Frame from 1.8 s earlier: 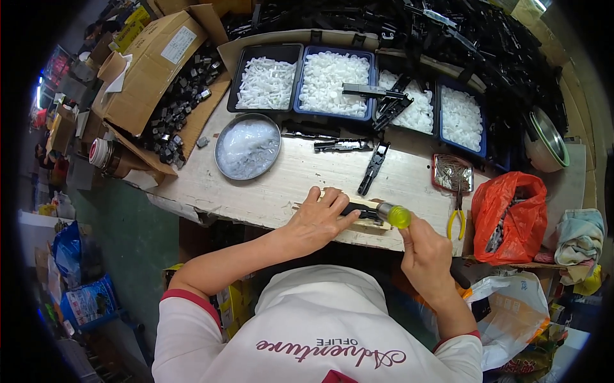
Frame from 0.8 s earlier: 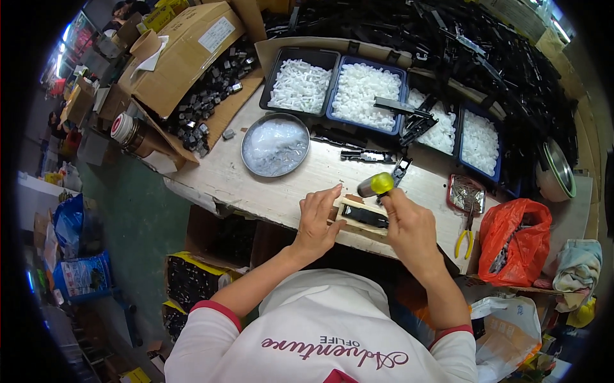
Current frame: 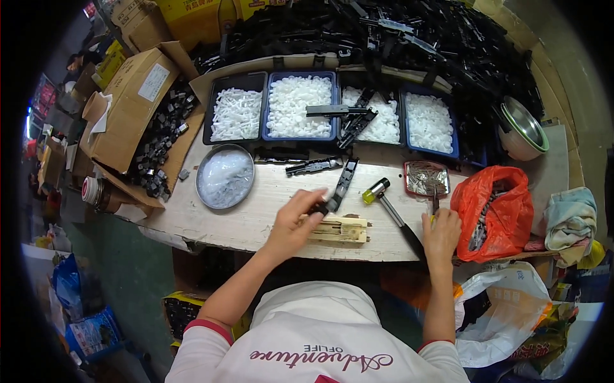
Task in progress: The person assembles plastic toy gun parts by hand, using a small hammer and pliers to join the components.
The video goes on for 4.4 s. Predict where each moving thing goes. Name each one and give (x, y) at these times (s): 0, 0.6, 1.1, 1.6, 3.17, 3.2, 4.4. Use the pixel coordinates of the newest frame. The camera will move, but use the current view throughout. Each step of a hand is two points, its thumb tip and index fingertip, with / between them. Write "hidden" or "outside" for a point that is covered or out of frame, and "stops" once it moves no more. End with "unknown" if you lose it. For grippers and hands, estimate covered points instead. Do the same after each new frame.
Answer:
yellow-handled pliers: (435, 211) (350, 235) (336, 239) (328, 240) (435, 207) stops
black toy gun assembly: (319, 210) (308, 225) (305, 231) (242, 267) hidden hidden hidden
black toy gun frame: (342, 185) (342, 185) (342, 185) (342, 185) (322, 226) (322, 226) (335, 229)
small square metal cap: (183, 174) (183, 174) (183, 174) (183, 174) (285, 222) (289, 224) (306, 227)
left hand: (320, 218)/(325, 192) (317, 225)/(321, 213) (315, 230)/(314, 221) (248, 266)/(248, 257) (289, 229)/(287, 216) (292, 230)/(290, 218) (307, 193)/(301, 184)
right hand: (427, 218)/(435, 214) (349, 247)/(357, 240) (337, 253)/(345, 245) (333, 250)/(343, 245) (335, 241)/(319, 226) (335, 241)/(320, 226) (399, 191)/(400, 183)

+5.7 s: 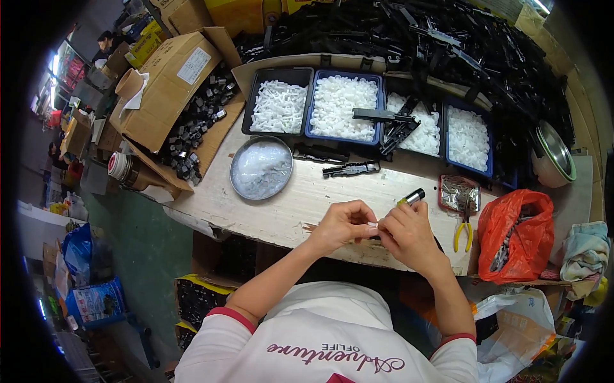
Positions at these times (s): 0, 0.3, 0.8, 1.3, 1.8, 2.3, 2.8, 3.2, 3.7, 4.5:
black toy gun frame: (373, 237) (370, 236) (365, 237) (357, 232) (349, 228) (372, 233) (372, 233) (372, 233) (372, 233) (355, 231)
small white plastic insert: (372, 225) (364, 232) (361, 234) (351, 223) hidden hidden hidden hidden hidden hidden
small white plastic insert: hidden hidden hidden hidden hidden hidden hidden (388, 208) (374, 224) hidden
left hand: (374, 231)/(376, 223) (362, 237)/(369, 228) (357, 237)/(364, 221) (352, 229)/(355, 218) (345, 230)/(348, 219) (387, 181)/(386, 177) (399, 148)/(400, 145) (386, 209)/(392, 204) (370, 226)/(377, 219) (352, 241)/(356, 226)
right hand: (385, 231)/(387, 226) (378, 233)/(381, 229) (369, 233)/(371, 231) (356, 227)/(358, 224) (360, 231)/(357, 226) (445, 197)/(447, 192) (451, 193)/(450, 189) (418, 200)/(417, 196) (381, 217)/(381, 213) (366, 237)/(365, 234)

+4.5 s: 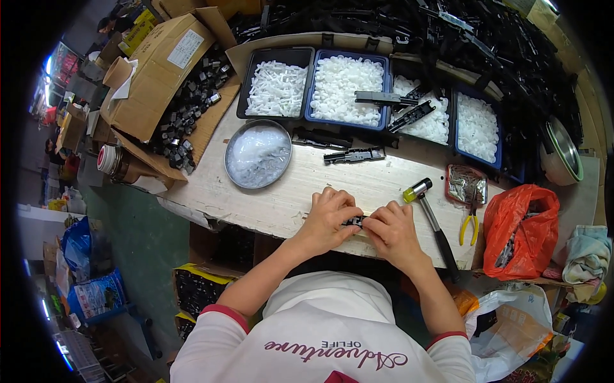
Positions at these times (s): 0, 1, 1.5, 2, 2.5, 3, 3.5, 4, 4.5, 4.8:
black toy gun frame: (360, 222) (381, 227) (381, 227) (381, 227) (381, 227) (381, 227) (381, 227) (372, 224) (366, 227) (373, 225)
small white plastic insert: hidden hidden (423, 184) (391, 211) (387, 211) (387, 217) (382, 205) hidden hidden hidden
left hand: (356, 232)/(360, 216) (451, 142)/(452, 140) (429, 185)/(427, 184) (387, 214)/(394, 209) (383, 211)/(392, 208) (382, 215)/(393, 216) (372, 200)/(387, 205) (360, 217)/(362, 208) (358, 229)/(359, 225) (360, 227)/(362, 221)
right hand: (370, 228)/(369, 225) (455, 190)/(453, 184) (456, 192)/(458, 187) (404, 206)/(405, 198) (398, 206)/(397, 200) (403, 210)/(402, 203) (396, 213)/(396, 203) (385, 226)/(387, 224) (373, 231)/(372, 229) (421, 214)/(422, 210)

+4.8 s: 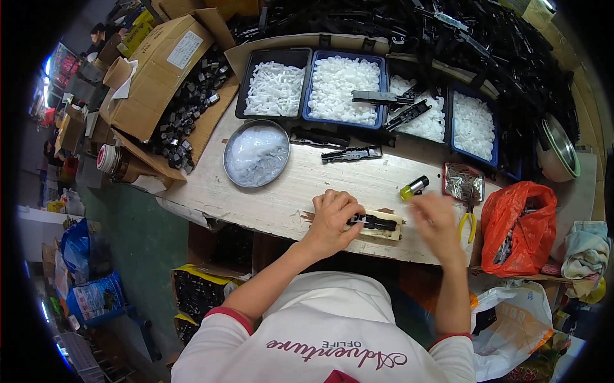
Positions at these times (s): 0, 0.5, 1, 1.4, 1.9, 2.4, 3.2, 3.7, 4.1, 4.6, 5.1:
thin white plastic pin: hidden hidden hidden hidden (271, 83) (275, 142) (290, 145) (345, 192) (347, 203) hidden hidden
gray metal spring: hidden hidden hidden hidden hidden (537, 214) (464, 207) (361, 198) (357, 206) (384, 225) (380, 225)
left hand: (358, 225)/(360, 219) (363, 229)/(365, 222) (282, 97)/(275, 87) (272, 95)/(272, 89) (273, 89)/(274, 82) (273, 143)/(272, 137) (283, 148)/(284, 143) (338, 187)/(342, 184) (349, 194)/(351, 195) (361, 228)/(363, 209) (361, 228)/(364, 210)
right hand: (418, 211)/(419, 207) (511, 224)/(519, 217) (516, 211)/(520, 205) (516, 218)/(521, 214) (517, 216)/(521, 213) (540, 223)/(540, 219) (464, 205)/(463, 195) (366, 206)/(369, 197) (371, 215)/(367, 207) (400, 228)/(398, 228) (391, 229)/(392, 230)

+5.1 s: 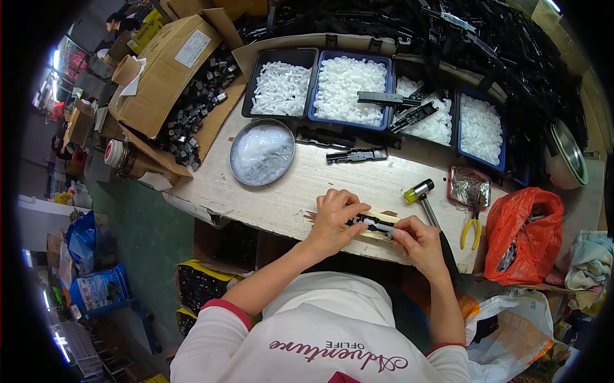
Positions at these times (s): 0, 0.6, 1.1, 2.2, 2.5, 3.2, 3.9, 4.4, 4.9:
small hammer with yellow tip and black grip: (434, 220) (434, 220) (434, 220) (431, 219) (432, 220) (419, 243) (388, 209) (397, 206) (433, 230)
black toy gun frame: (370, 224) (373, 224) (374, 226) (375, 227) (375, 226) (372, 225) (364, 224) (364, 223) (356, 206)
black toy gun cover piece: (357, 155) (357, 155) (361, 167) (373, 223) (371, 222) (369, 221) (362, 221) (362, 221) (355, 204)
left hand: (364, 229)/(367, 211) (363, 229)/(366, 225) (364, 230)/(367, 226) (343, 228)/(365, 217) (340, 229)/(370, 223) (341, 228)/(370, 226) (341, 226)/(351, 196) (342, 230)/(343, 195) (356, 204)/(364, 179)
right hand: (394, 232)/(395, 233) (395, 227)/(402, 229) (373, 174)/(367, 160) (427, 224)/(435, 214) (431, 230)/(435, 219) (412, 250)/(419, 246) (385, 218)/(394, 221) (398, 214)/(406, 217) (464, 226)/(473, 226)

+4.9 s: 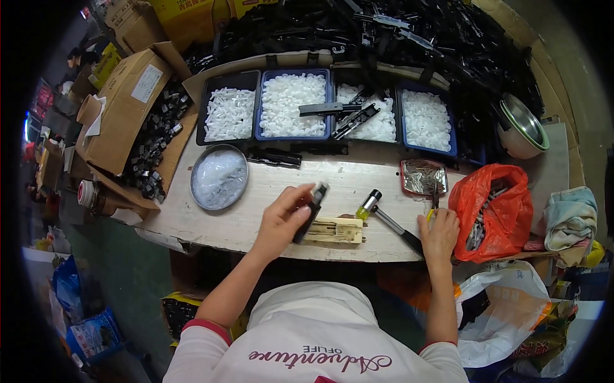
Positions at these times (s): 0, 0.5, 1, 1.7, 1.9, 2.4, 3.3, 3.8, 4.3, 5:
yellow-handled pliers: (435, 208) (361, 235) (336, 243) (418, 210) (441, 209) (435, 212) (435, 212) (435, 212) (435, 212) hidden
black toy gun frame: (309, 214) (303, 221) (301, 234) hidden hidden hidden hidden hidden hidden hidden
black toy gun cover piece: (309, 213) (303, 219) (301, 232) hidden hidden hidden hidden hidden hidden hidden
long dark toy gun frame: (327, 109) (327, 109) (327, 109) (327, 109) (327, 109) (327, 109) (334, 223) (324, 228) (323, 226) (332, 229)
small square metal cap: (320, 189) (314, 213) hidden hidden hidden hidden hidden hidden hidden hidden
small square metal cap: hidden hidden hidden hidden hidden hidden (271, 226) (288, 226) (305, 226) (304, 228)
left hand: (311, 213)/(315, 188) (310, 222)/(314, 211) (311, 233)/(309, 219) (202, 241)/(190, 230) (171, 199)/(168, 192) (179, 197)/(174, 195) (259, 224)/(262, 218) (308, 223)/(303, 219) (302, 223)/(297, 221) (299, 125)/(287, 125)
right hand: (426, 215)/(435, 214) (363, 243)/(370, 239) (336, 256)/(346, 249) (409, 213)/(416, 213) (435, 212)/(442, 215) (364, 140)/(360, 130) (321, 238)/(314, 219) (327, 228)/(327, 211) (327, 230)/(327, 216) (414, 178)/(415, 175)

